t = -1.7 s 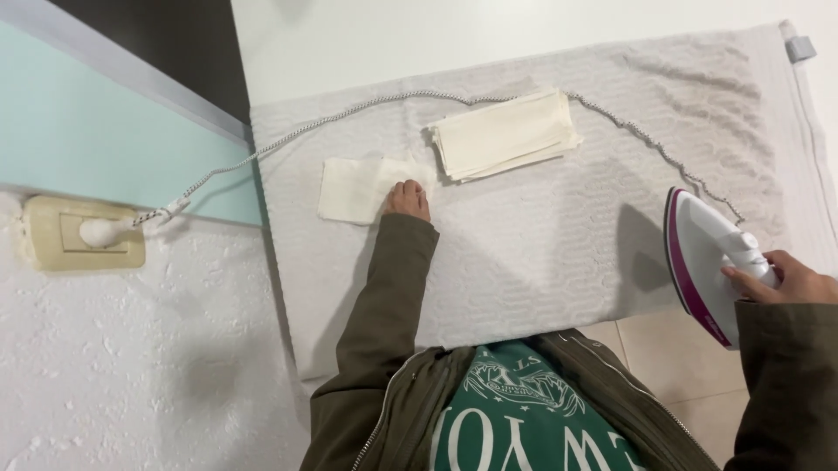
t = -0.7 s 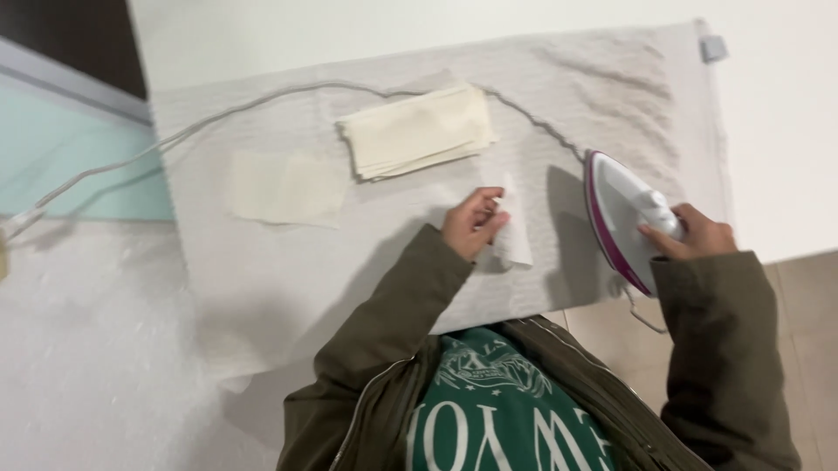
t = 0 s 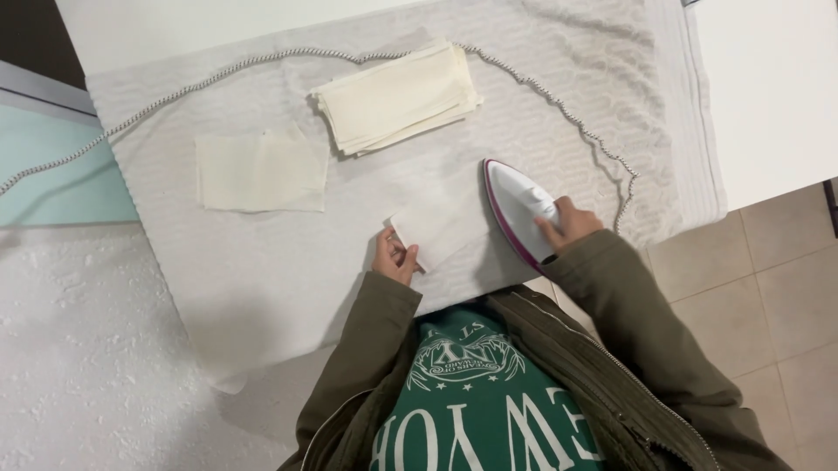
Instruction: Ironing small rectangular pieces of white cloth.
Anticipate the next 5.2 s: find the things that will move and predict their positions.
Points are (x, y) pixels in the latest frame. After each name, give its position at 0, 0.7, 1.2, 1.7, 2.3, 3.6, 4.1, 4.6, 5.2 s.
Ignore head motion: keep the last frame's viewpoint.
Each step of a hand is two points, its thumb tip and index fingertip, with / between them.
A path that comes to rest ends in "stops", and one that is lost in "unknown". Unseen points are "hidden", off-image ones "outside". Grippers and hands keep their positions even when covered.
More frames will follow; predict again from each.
white and magenta iron: (522, 212) (502, 192) (440, 228) (434, 231) (469, 199) (551, 145) stops
rectangular white cloth piece: (452, 218) (445, 208) (445, 208) (445, 208) (445, 208) (411, 216) (386, 223) (394, 219) (405, 220)
left hand: (415, 248)/(395, 228) (405, 251)/(385, 228) (331, 246)/(326, 231) (340, 241)/(342, 234) (337, 242)/(340, 235) (386, 219)/(381, 216) (354, 210)/(350, 205) (349, 218)/(355, 208) (340, 228)/(354, 207)
right hand: (538, 222)/(553, 218) (515, 195)/(534, 198) (453, 237)/(469, 232) (446, 237)/(466, 232) (484, 203)/(499, 200) (470, 192)/(465, 178) (453, 183)/(451, 174) (470, 181)/(467, 174) (481, 185)/(467, 179)

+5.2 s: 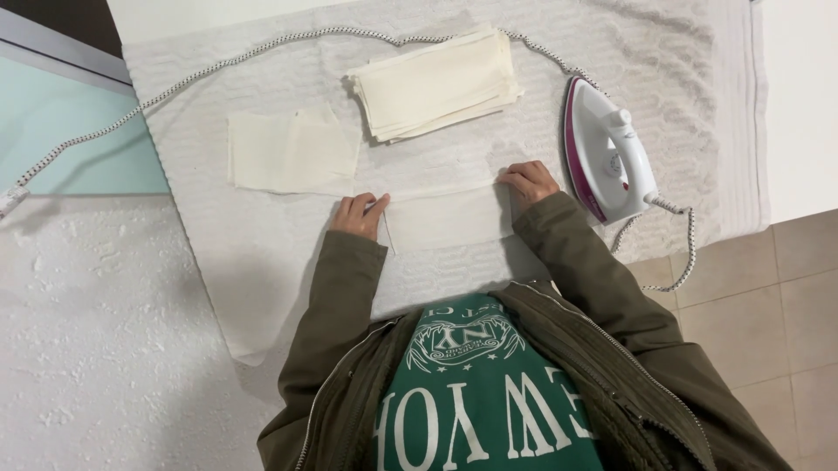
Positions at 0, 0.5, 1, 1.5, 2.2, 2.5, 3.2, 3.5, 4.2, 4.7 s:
white and magenta iron: (606, 152) (606, 152) (606, 152) (595, 142) (545, 176) (525, 174) (486, 176) (471, 176) (434, 181) (409, 183)
left hand: (369, 217)/(386, 197) (369, 215)/(384, 198) (490, 220)/(484, 177) (489, 217)/(482, 176) (485, 220)/(476, 177) (448, 214)/(439, 179) (376, 202)/(379, 194) (373, 205)/(378, 196) (361, 216)/(368, 200) (343, 232)/(348, 235)
right hand: (516, 185)/(503, 178) (515, 196)/(501, 175) (514, 206)/(496, 175) (598, 140)/(620, 100) (561, 188)/(565, 168) (549, 190)/(544, 164) (510, 189)/(508, 169) (494, 189)/(491, 166) (457, 193)/(451, 169) (429, 191)/(425, 165)

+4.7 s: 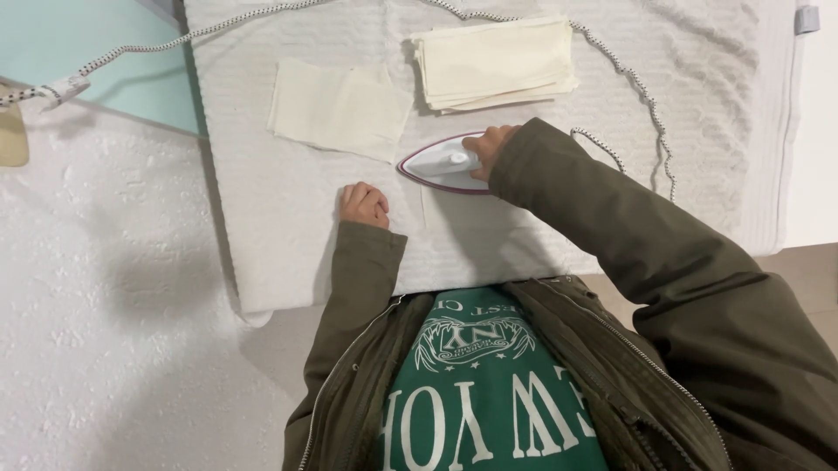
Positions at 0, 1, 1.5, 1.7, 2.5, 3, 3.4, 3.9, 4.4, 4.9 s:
white and magenta iron: (457, 164) (458, 159) (454, 155) (453, 155) (513, 163) (551, 164) (598, 165) (662, 168) stops
rectangular white cloth piece: (482, 203) (482, 203) (482, 203) (482, 203) (482, 203) (482, 203) (482, 203) (506, 192) (549, 190) (509, 201)
left hand: (376, 205)/(382, 208) (380, 199)/(386, 204) (379, 196)/(385, 204) (380, 195)/(386, 203) (432, 199)/(428, 161) (431, 199)/(432, 164) (441, 200)/(439, 162) (532, 167)/(530, 161) (549, 171)/(554, 149) (463, 210)/(453, 184)
right hand: (473, 176)/(472, 149) (474, 168)/(468, 141) (468, 163)/(465, 137) (466, 166)/(460, 140) (524, 176)/(531, 159) (562, 177)/(569, 159) (605, 176)/(616, 162) (568, 200)/(584, 181) (563, 207)/(562, 190) (486, 165)/(484, 155)

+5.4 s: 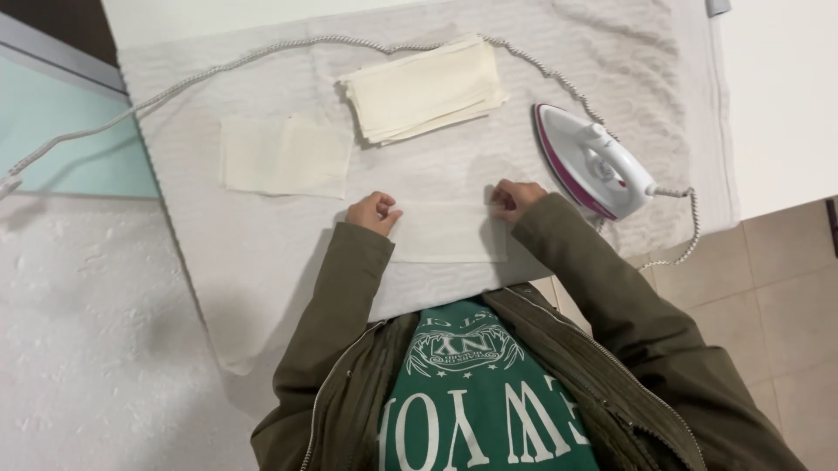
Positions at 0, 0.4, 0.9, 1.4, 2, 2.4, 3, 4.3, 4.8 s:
white and magenta iron: (592, 161) (592, 161) (592, 161) (592, 161) (592, 161) (571, 160) (542, 209) (446, 201) (425, 196)
left hand: (400, 214)/(390, 206) (393, 207)/(394, 203) (382, 216)/(397, 205) (372, 224)/(393, 209) (485, 249)/(477, 204) (485, 245)/(478, 201) (476, 241)/(477, 204) (368, 225)/(362, 196) (351, 236)/(352, 207)
right hand: (495, 215)/(496, 202) (504, 206)/(503, 199) (511, 210)/(506, 206) (523, 221)/(504, 206) (524, 224)/(498, 201) (570, 159)/(595, 147) (541, 222)/(562, 204) (444, 216)/(463, 191) (422, 208)/(443, 185)

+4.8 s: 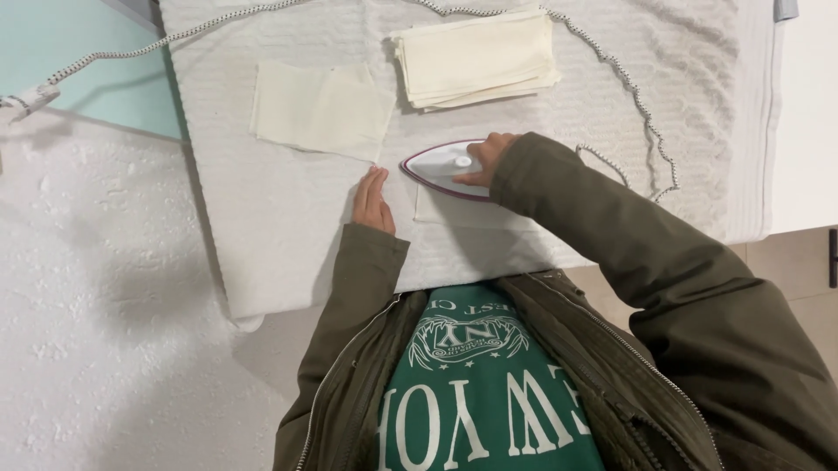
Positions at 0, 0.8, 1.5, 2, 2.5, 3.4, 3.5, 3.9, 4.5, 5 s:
white and magenta iron: (460, 169) (461, 164) (459, 165) (460, 165) (458, 165) (457, 165) (458, 167) (493, 177) (552, 193) (573, 218)
left hand: (377, 201)/(383, 171) (383, 200)/(392, 178) (381, 202)/(392, 181) (382, 202)/(393, 184) (381, 202)/(393, 184) (380, 201)/(390, 176) (379, 202)/(387, 173) (438, 209)/(433, 171) stops
right hand: (454, 181)/(477, 161) (457, 176)/(479, 155) (455, 178)/(475, 154) (454, 178)/(474, 154) (454, 178)/(476, 157) (453, 177)/(476, 156) (454, 179)/(476, 155) (489, 188)/(514, 172) (550, 201)/(576, 189) (579, 229)/(593, 229)

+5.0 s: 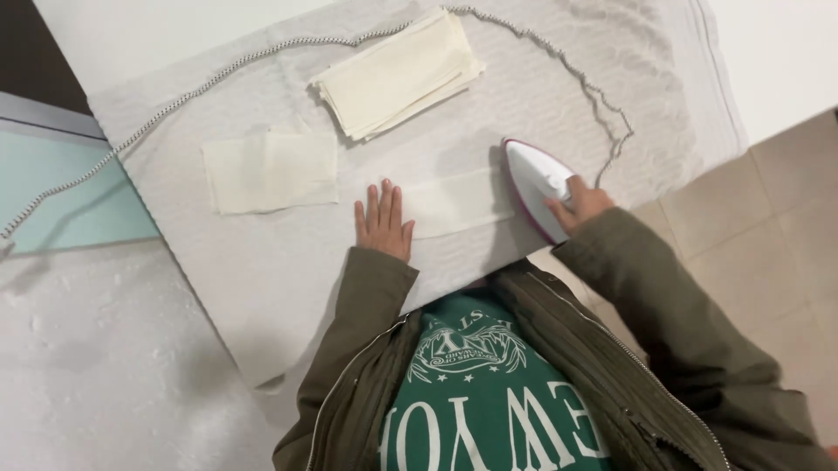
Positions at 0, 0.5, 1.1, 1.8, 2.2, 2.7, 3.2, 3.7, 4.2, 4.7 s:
white and magenta iron: (543, 188) (518, 189) (490, 199) (413, 208) (440, 201) (524, 183) (582, 134) (597, 119) stops
rectangular white cloth piece: (452, 204) (452, 204) (452, 204) (452, 204) (452, 204) (452, 204) (448, 192) (456, 184) (405, 87) (399, 39)
left hand: (411, 221)/(394, 187) (411, 219)/(394, 184) (405, 221)/(392, 186) (353, 229)/(359, 204) (390, 222)/(374, 190) (435, 212)/(415, 175) (401, 185)/(394, 172) (409, 179)/(406, 174) (338, 94)/(327, 71) (348, 130)/(330, 124)
right hand: (548, 199)/(565, 194) (520, 182)/(538, 185) (494, 194)/(507, 193) (420, 205)/(437, 197) (446, 200)/(460, 197) (529, 173)/(543, 174) (576, 126)/(610, 96) (499, 157)/(493, 142) (456, 47)/(461, 36) (490, 54)/(500, 25)

